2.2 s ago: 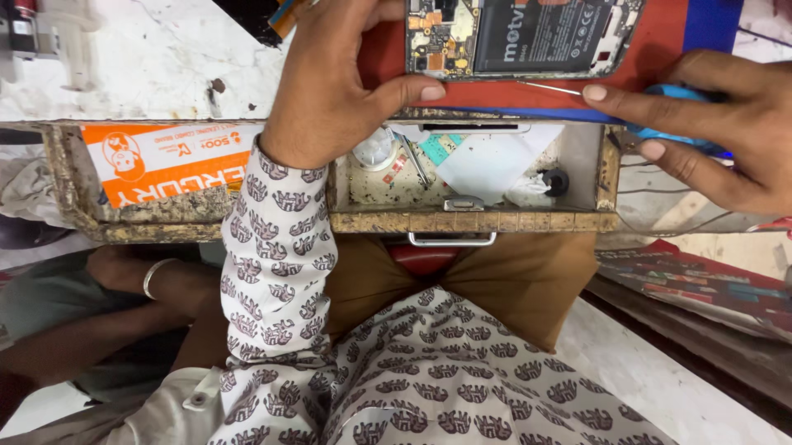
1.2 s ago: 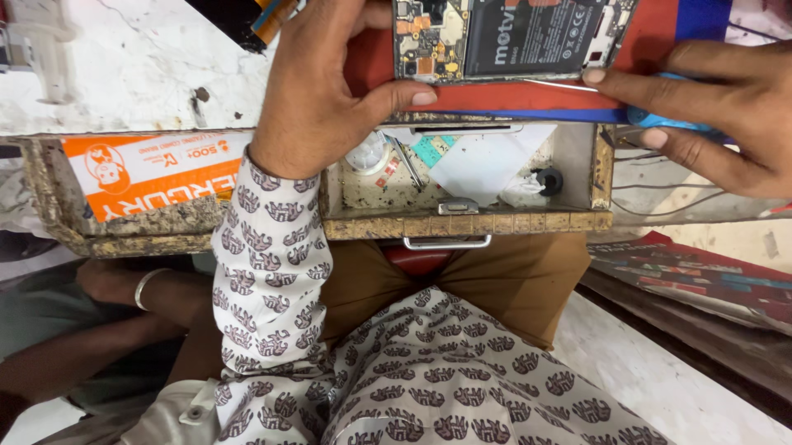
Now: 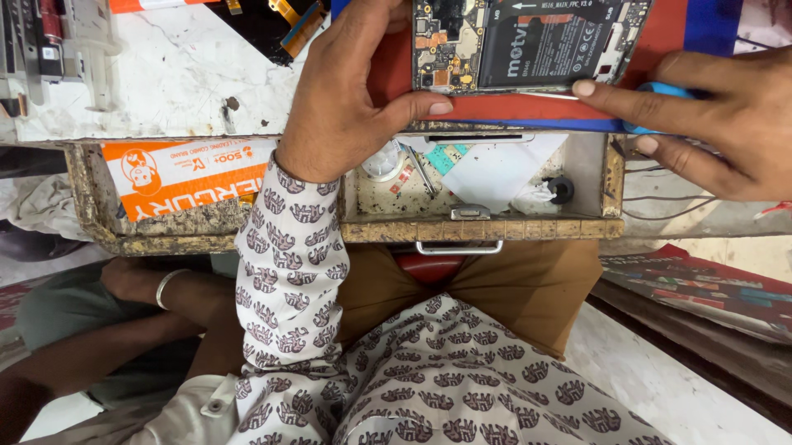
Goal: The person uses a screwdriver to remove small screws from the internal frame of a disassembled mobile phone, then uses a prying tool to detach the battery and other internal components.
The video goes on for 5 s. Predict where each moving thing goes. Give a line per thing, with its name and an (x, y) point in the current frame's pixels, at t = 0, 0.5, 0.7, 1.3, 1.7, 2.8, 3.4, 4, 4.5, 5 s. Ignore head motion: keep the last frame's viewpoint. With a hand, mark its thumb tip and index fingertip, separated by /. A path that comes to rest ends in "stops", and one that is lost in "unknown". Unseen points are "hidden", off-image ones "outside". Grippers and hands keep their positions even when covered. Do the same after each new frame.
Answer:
opened phone with exposed battery: (526, 38) (524, 40) (526, 38) (524, 40) (527, 38) (510, 53) (510, 53) (510, 53) (510, 53) (544, 59)
blue electric rotary tool with thin metal tip: (671, 109) (670, 100) (667, 96) (660, 99) (666, 137) (427, 289) (510, 299) (540, 297) (593, 272) (585, 256)
left hand: (448, 114)/outside (450, 113)/outside (450, 111)/outside (451, 109)/(414, 1) (447, 107)/outside (271, 232)/(281, 220) (448, 222)/(480, 210) (362, 221)/(375, 228) (458, 111)/outside (473, 133)/(456, 3)
right hand: (653, 133)/(600, 94) (658, 127)/(596, 90) (659, 120)/(597, 86) (653, 122)/(588, 87) (644, 156)/(604, 97) (431, 321)/(389, 250) (498, 311)/(503, 243) (521, 306)/(532, 238) (578, 273)/(608, 200) (567, 256)/(594, 184)

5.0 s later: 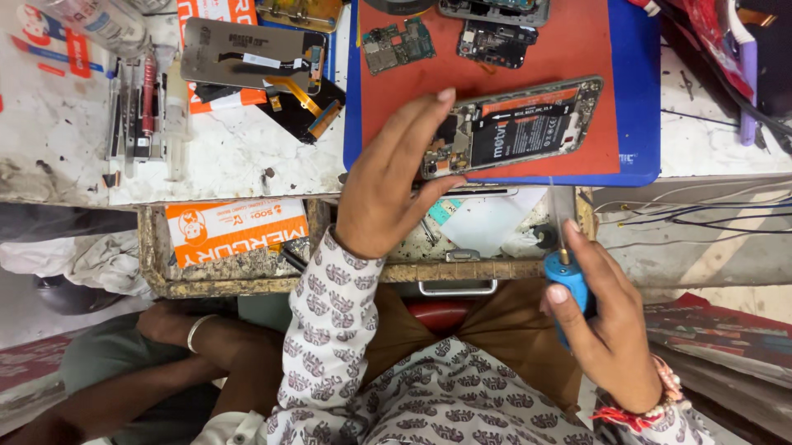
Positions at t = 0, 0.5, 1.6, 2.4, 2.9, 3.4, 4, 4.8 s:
opened phone with exposed battery: (510, 130) (500, 124) (493, 141) stops
blue electric rotary tool with thin metal tip: (567, 287) (526, 319) (610, 185) (606, 186) (609, 185) (622, 178) (612, 182) (620, 176)
left hand: (461, 186)/(437, 97) (466, 181)/(436, 107) (491, 202)/(433, 132) (489, 199)/(431, 128) (490, 199)/(433, 132) stops
right hand: (551, 287)/(568, 224) (525, 303)/(509, 236) (578, 153)/(563, 94) (568, 154)/(556, 99) (567, 155)/(554, 92) (602, 155)/(566, 98) (589, 152)/(550, 95) (599, 137)/(563, 100)

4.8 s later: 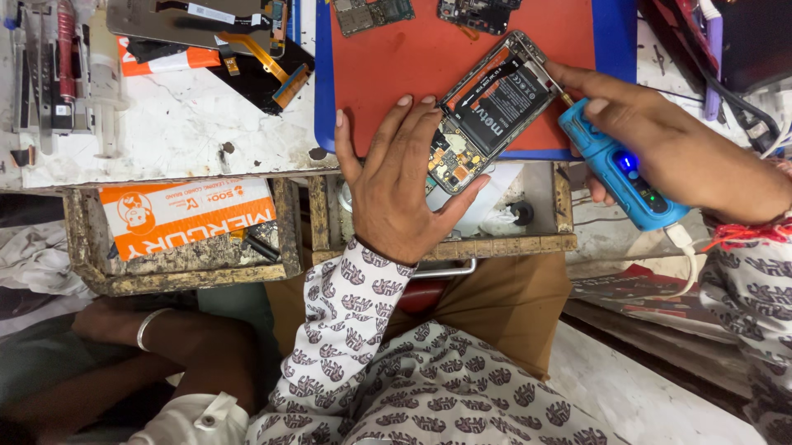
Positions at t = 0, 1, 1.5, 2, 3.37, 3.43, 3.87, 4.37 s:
right hand: (591, 114)/(552, 76) (564, 122)/(544, 73) (565, 124)/(543, 76) (564, 131)/(538, 77) (567, 124)/(538, 78) (568, 125)/(539, 78) stops

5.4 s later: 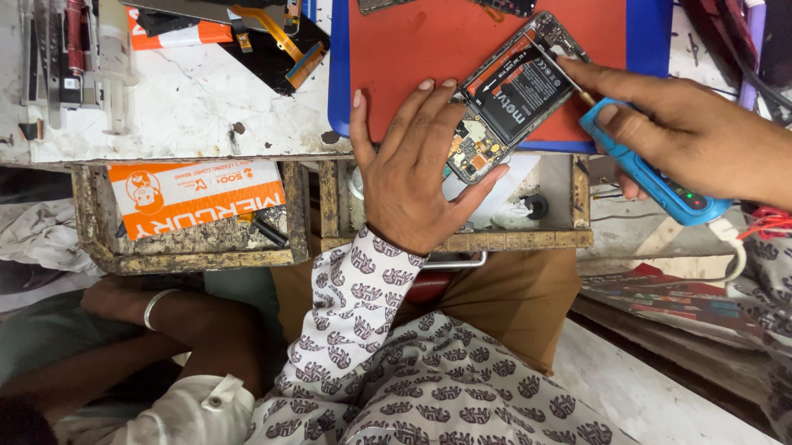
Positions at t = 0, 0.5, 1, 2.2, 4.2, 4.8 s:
blue electric rotary tool with thin metal tip: (635, 153) (635, 154) (634, 155) (631, 158) (620, 162) (620, 162)
right hand: (592, 119)/(565, 69) (590, 125)/(566, 76) (589, 131)/(564, 78) (590, 139)/(558, 88) (578, 150)/(528, 91) (573, 152)/(530, 94)

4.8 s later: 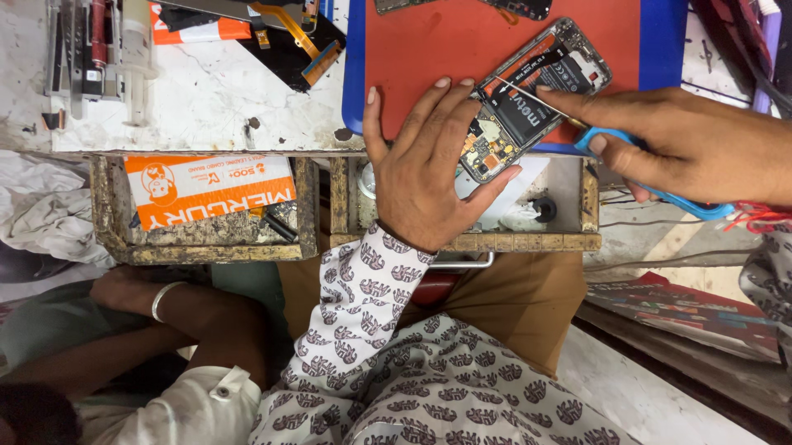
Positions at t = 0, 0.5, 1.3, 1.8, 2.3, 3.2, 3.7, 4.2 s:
blue electric rotary tool with thin metal tip: (635, 164) (628, 165) (624, 166) (623, 167) (620, 168) stops
right hand: (587, 154)/(545, 95) (586, 157)/(539, 101) (576, 158)/(531, 103) (577, 160)/(532, 104) (576, 160)/(529, 105) (576, 161)/(531, 101) (577, 160)/(533, 101) (577, 158)/(538, 100)

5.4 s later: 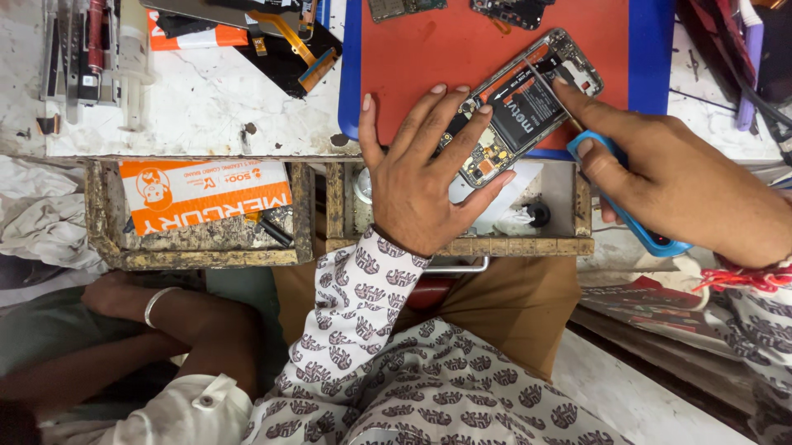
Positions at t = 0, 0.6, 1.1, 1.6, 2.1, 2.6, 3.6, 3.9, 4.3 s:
blue electric rotary tool with thin metal tip: (615, 183) (619, 186) (615, 186) (615, 185) (615, 180) (606, 188) (562, 254) (535, 294) (564, 283)
left hand: (510, 176)/(486, 111) (510, 176)/(487, 111) (510, 176)/(487, 111) (510, 175)/(486, 111) (508, 176)/(486, 111) (509, 175)/(484, 111) (492, 204)/(470, 153) (400, 167)/(402, 174) (500, 69)/(471, 75)
right hand: (578, 154)/(562, 88) (572, 159)/(556, 96) (568, 161)/(553, 95) (576, 159)/(554, 94) (576, 147)/(561, 86) (571, 170)/(543, 99) (541, 255)/(522, 183) (525, 310)/(498, 248) (553, 289)/(546, 222)

